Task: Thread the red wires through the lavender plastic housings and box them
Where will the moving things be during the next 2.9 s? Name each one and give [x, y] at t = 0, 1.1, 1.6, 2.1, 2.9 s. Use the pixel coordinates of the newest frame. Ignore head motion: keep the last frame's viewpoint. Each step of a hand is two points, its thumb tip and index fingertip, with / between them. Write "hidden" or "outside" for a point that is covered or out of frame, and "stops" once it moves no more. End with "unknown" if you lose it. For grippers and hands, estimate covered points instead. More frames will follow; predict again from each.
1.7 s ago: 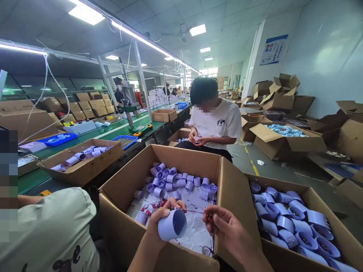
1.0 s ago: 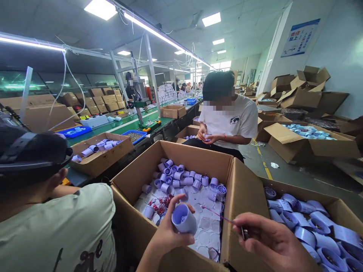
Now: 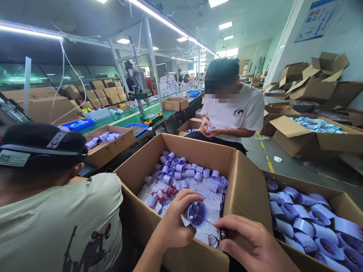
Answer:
lavender plastic housing: [197, 214] [206, 218] [206, 212] [211, 208] [217, 204]
small motor with red wires: [223, 233] [205, 215] hidden hidden hidden
left hand: [189, 229]/[206, 204] [205, 233]/[203, 199] [207, 213]/[196, 194] [206, 213]/[204, 197] [214, 210]/[209, 194]
right hand: [217, 238]/[211, 229] [205, 237]/[204, 196] [206, 217]/[206, 198] [214, 216]/[208, 199] [217, 212]/[214, 197]

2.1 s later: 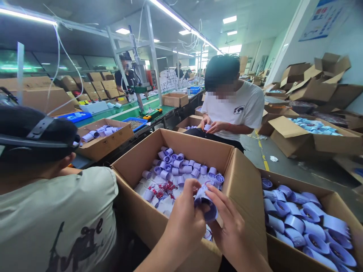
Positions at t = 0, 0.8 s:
lavender plastic housing: [206, 203] [213, 200]
left hand: [201, 208]/[201, 192] [210, 206]/[206, 189]

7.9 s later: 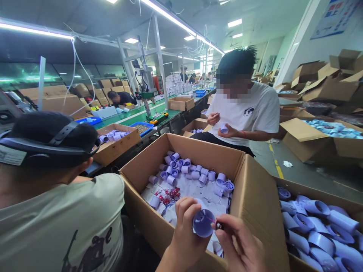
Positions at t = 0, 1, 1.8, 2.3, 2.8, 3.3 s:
lavender plastic housing: [204, 223] [218, 235] [210, 226] [218, 226] [219, 226] [217, 218]
small motor with red wires: hidden hidden [209, 223] [217, 226] hidden hidden
left hand: [208, 224]/[202, 207] [207, 232]/[219, 226] [219, 237]/[210, 209] [216, 225]/[203, 200] [212, 234]/[212, 197] [214, 223]/[217, 198]

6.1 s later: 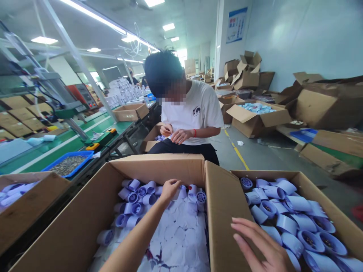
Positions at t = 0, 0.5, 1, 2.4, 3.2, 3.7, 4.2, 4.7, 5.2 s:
left hand: [181, 181]/[183, 185] [173, 266]/[173, 260] outside outside outside/[162, 255] outside outside outside outside
right hand: [239, 235]/[232, 229] outside/[192, 230] outside unknown

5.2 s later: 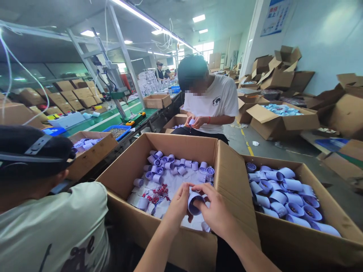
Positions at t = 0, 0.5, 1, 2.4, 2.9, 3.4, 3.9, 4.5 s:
lavender plastic housing: hidden hidden hidden hidden hidden [162, 177] [169, 180] [179, 202]
small motor with red wires: hidden hidden hidden hidden hidden hidden [177, 174] [202, 189]
left hand: [190, 182]/[196, 188] [200, 196]/[195, 184] [198, 206]/[201, 194] unknown
right hand: [199, 200]/[190, 192] [198, 206]/[193, 187] [202, 206]/[193, 193] unknown

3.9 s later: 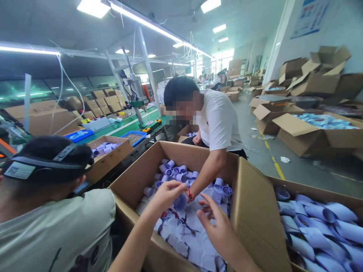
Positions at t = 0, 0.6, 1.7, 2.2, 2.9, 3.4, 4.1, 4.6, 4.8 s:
lavender plastic housing: [180, 201] [189, 234] [212, 259] [189, 240] [194, 240] [203, 244] [212, 256] stops
small motor with red wires: [189, 194] [219, 223] [241, 240] [251, 265] [225, 267] [213, 253] hidden hidden hidden
left hand: [188, 185]/[187, 195] [198, 212]/[198, 208] [213, 268]/[216, 231] [196, 239]/[185, 228] [197, 242]/[189, 228] [207, 245]/[200, 231] [208, 253]/[208, 243] [210, 254]/[211, 245] [211, 257]/[214, 245]
right hand: [199, 210]/[198, 196] [217, 230]/[219, 218] [248, 240]/[241, 240] outside/[246, 258] outside/[222, 257] [208, 254]/[206, 248] [212, 254]/[211, 247] [215, 251]/[212, 251] [217, 252]/[212, 249]

